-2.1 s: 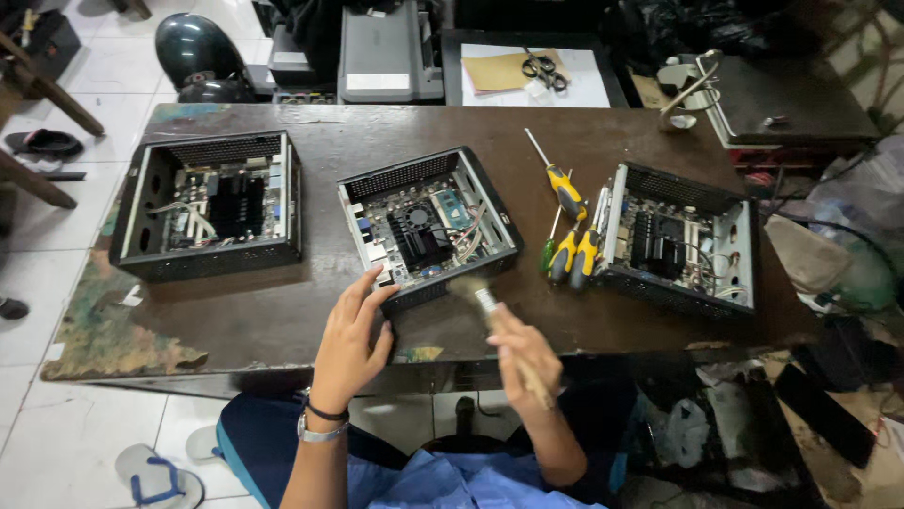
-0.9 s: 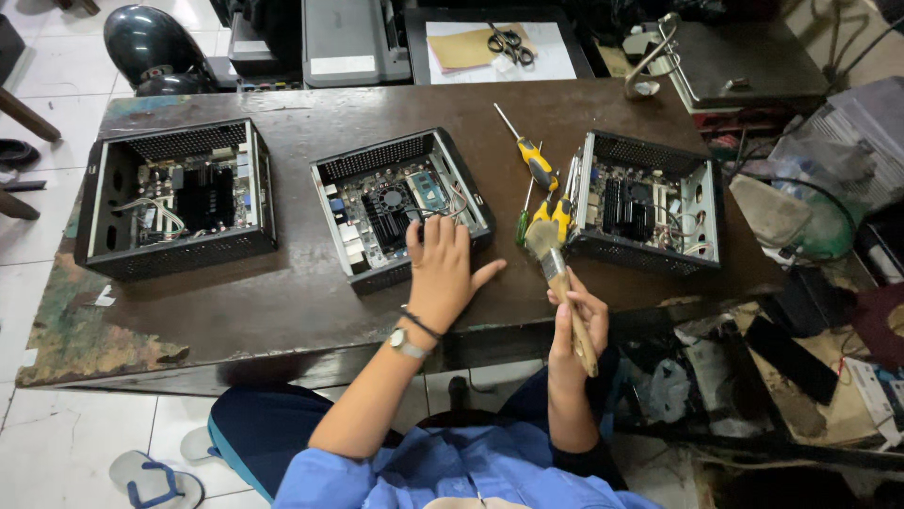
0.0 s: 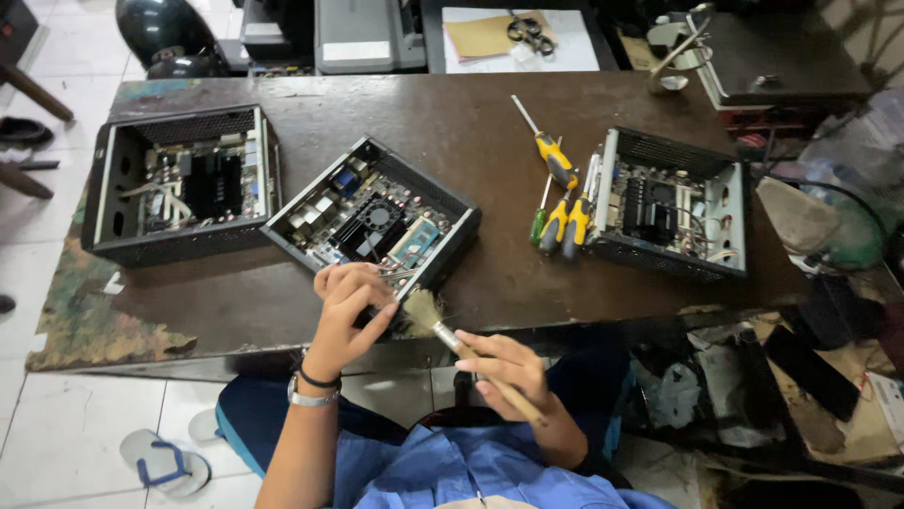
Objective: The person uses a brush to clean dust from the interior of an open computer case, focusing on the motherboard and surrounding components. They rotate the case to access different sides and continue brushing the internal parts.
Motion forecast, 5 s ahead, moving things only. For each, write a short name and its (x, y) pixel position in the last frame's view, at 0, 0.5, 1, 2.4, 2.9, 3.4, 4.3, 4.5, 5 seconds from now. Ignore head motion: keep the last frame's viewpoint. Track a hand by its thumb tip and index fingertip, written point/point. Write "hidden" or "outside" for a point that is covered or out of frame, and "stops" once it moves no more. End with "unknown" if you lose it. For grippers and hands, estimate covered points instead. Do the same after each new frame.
open black mini computer case with fan and blue memory module: (373, 226) (378, 211) (438, 228) (433, 209) stops
wooden-handled paintbrush: (473, 356) (537, 280) (598, 314) (428, 361) (515, 324) (553, 315) (529, 337) (452, 374) (574, 314)
left hand: (394, 303)/(385, 312) (438, 277)/(412, 277) (446, 313)/(428, 298) (380, 280)/(407, 278) (411, 285)/(405, 281) (405, 287)/(404, 280) (414, 288)/(402, 281) (408, 286)/(404, 280) (469, 283)/(453, 252)
right hand: (480, 381)/(460, 366) (532, 284)/(519, 281) (617, 308)/(602, 295) (424, 375)/(411, 369) (507, 332)/(493, 324) (547, 320)/(533, 310) (519, 332)/(506, 328) (446, 375)/(431, 371) (571, 314)/(564, 302)

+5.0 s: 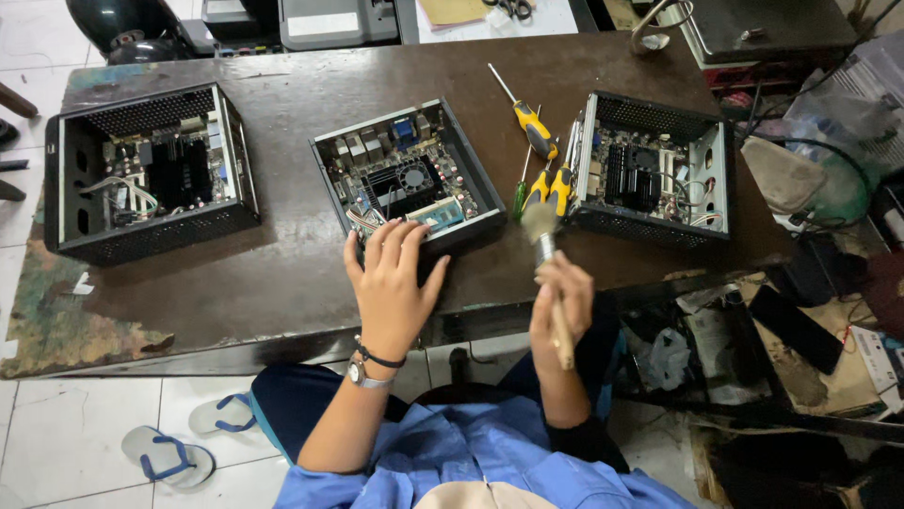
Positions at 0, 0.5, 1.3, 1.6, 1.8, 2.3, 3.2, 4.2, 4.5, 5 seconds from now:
open black mini computer case with fan and blue memory module: (407, 184) (407, 184) (407, 184) (407, 184) (407, 184) (407, 184) (368, 189) (375, 205) stops
wooden-handled paintbrush: (552, 286) (491, 250) (435, 207) (496, 169) (445, 210) (576, 212) (442, 280) (474, 313) (476, 317) (510, 279)
left hand: (446, 260)/(427, 229) (399, 280)/(386, 254) (399, 279)/(378, 261) (398, 278)/(378, 262) (399, 278)/(379, 261) (397, 279)/(378, 262) (436, 285)/(431, 246) (367, 261)/(357, 291) stops
right hand: (550, 285)/(543, 274) (468, 242)/(471, 244) (411, 203)/(413, 220) (483, 162)/(492, 172) (427, 206)/(433, 213) (565, 191)/(541, 207) (444, 299)/(442, 256) (448, 310)/(446, 300) (453, 303)/(456, 304) (488, 271)/(491, 265)

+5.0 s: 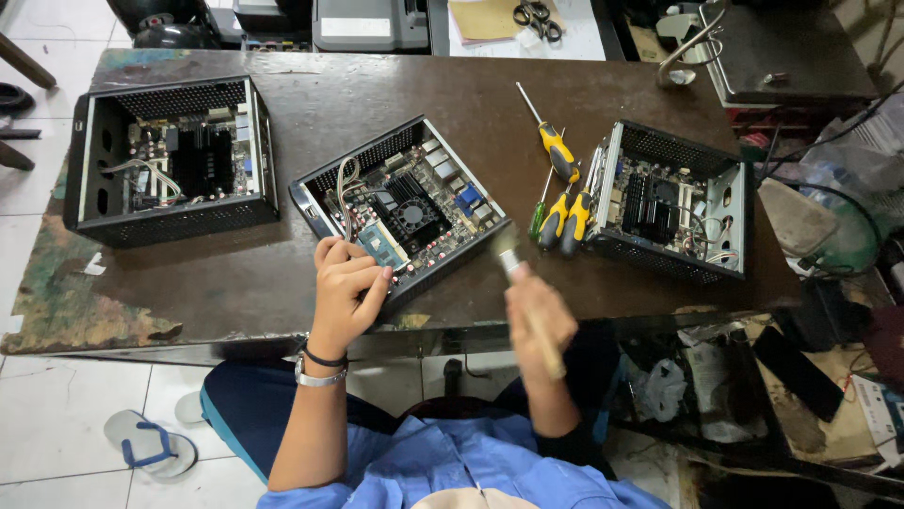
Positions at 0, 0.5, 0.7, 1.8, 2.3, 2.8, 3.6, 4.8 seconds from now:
open black mini computer case with fan and blue memory module: (400, 212) (400, 210) (401, 210) (401, 213) (412, 179) (415, 181) stops
wooden-handled paintbrush: (528, 300) (546, 291) (497, 326) (568, 176) (461, 138) (469, 141) (469, 145) (485, 133)
left hand: (388, 268)/(378, 296) (388, 269)/(378, 297) (389, 269)/(379, 297) (356, 221)/(297, 181) (364, 124)/(334, 98) (350, 122)/(350, 105) (354, 123)/(350, 107) (363, 134)/(347, 119)
right hand: (507, 289)/(511, 284) (531, 273)/(531, 262) (474, 310)/(478, 310) (544, 156)/(537, 165) (450, 140)/(447, 139) (453, 142)/(454, 143) (450, 148)/(450, 144) (466, 130)/(465, 144)

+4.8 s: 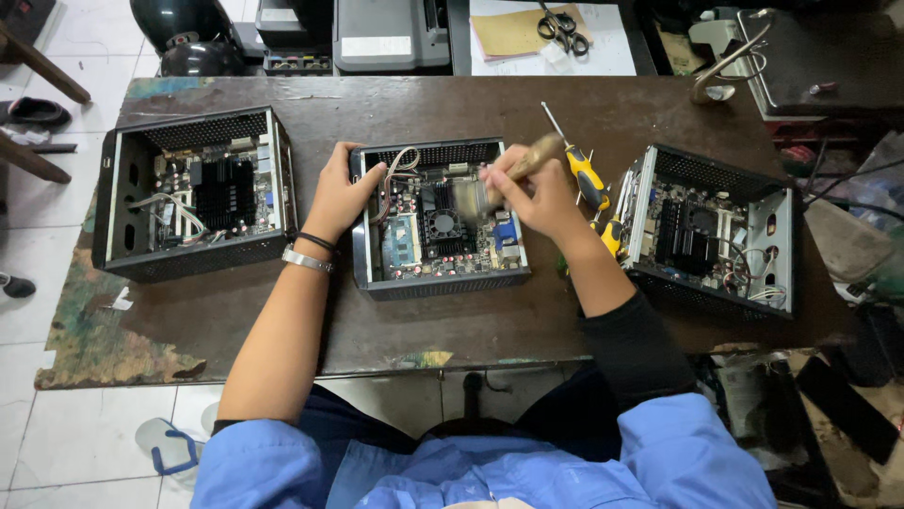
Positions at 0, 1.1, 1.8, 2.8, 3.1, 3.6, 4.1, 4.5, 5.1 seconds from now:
open black mini computer case with fan and blue memory module: (439, 218) (439, 218) (439, 218) (439, 217) (439, 218) (439, 219) (458, 245) (452, 247) (463, 244)
wooden-handled paintbrush: (508, 174) (513, 166) (504, 180) (497, 179) (496, 180) (495, 211) (483, 205) (461, 234) (521, 205)
left hand: (381, 167)/(365, 150) (380, 166)/(365, 149) (380, 166)/(365, 150) (379, 165)/(366, 148) (380, 165)/(365, 148) (380, 165)/(365, 150) (406, 184)/(390, 183) (418, 212)/(413, 171) (414, 222)/(420, 185)
right hand: (488, 171)/(487, 185) (494, 160)/(494, 168) (489, 177)/(486, 189) (480, 176)/(482, 181) (474, 190)/(479, 181) (469, 222)/(475, 233) (463, 219)/(470, 198) (439, 244)/(439, 244) (502, 187)/(503, 207)

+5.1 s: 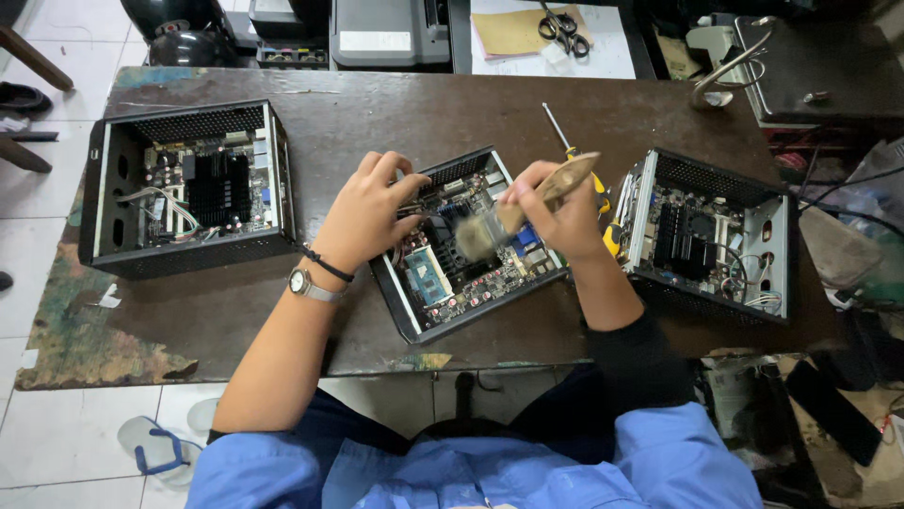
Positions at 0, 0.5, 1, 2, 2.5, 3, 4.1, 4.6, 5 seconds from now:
wooden-handled paintbrush: (525, 206) (511, 190) (493, 186) (482, 209) (498, 203) (517, 209) (524, 222) (505, 227) (510, 232)
left hand: (414, 221)/(422, 183) (417, 225)/(420, 203) (420, 222)/(399, 229) (426, 225)/(398, 231) (426, 226)/(396, 231) (427, 225)/(397, 230) (437, 240)/(429, 218) (432, 223)/(426, 219) (431, 221)/(425, 217)
right hand: (507, 188)/(508, 208) (491, 177)/(499, 183) (480, 192)/(481, 186) (479, 222)/(470, 223) (487, 202)/(472, 197) (494, 193)/(507, 211) (503, 200)/(526, 221) (473, 229)/(482, 241) (476, 230)/(490, 247)

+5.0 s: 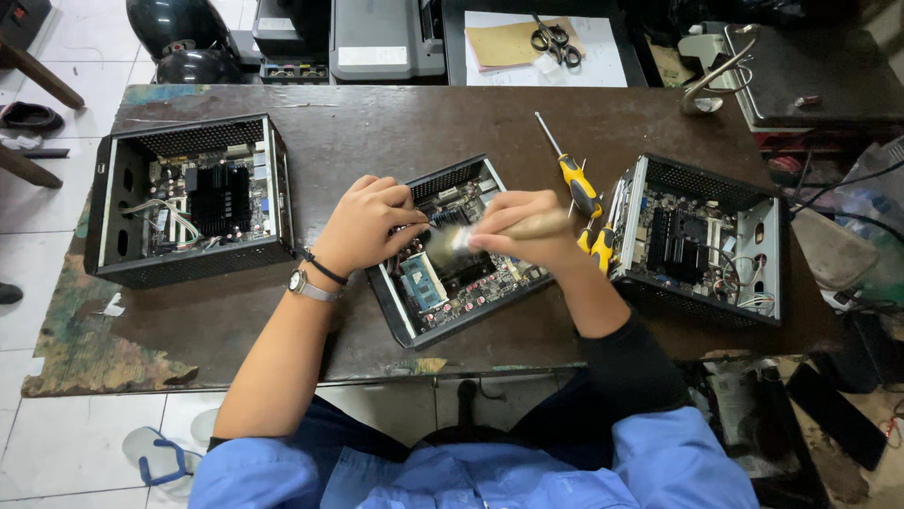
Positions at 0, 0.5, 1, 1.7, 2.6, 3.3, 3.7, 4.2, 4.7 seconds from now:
open black mini computer case with fan and blue memory module: (458, 250) (457, 249) (457, 252) (455, 252) (449, 255) (441, 257) stops
wooden-handled paintbrush: (499, 235) (498, 222) (471, 236) (478, 243) (433, 211) (468, 186) (462, 212) (450, 212) (466, 200)
left hand: (425, 227)/(419, 224) (424, 228)/(418, 221) (397, 243)/(394, 226) (404, 226)/(400, 218) (380, 216)/(378, 206) (345, 173)/(396, 169) (337, 163)/(396, 182) (335, 152)/(402, 179) (335, 147)/(401, 178)
right hand: (466, 233)/(479, 250) (474, 224)/(472, 221) (451, 244)/(447, 233) (460, 234)/(458, 241) (411, 205)/(406, 191) (452, 192)/(446, 204) (446, 225)/(449, 238) (442, 219)/(438, 231) (450, 208)/(448, 218)

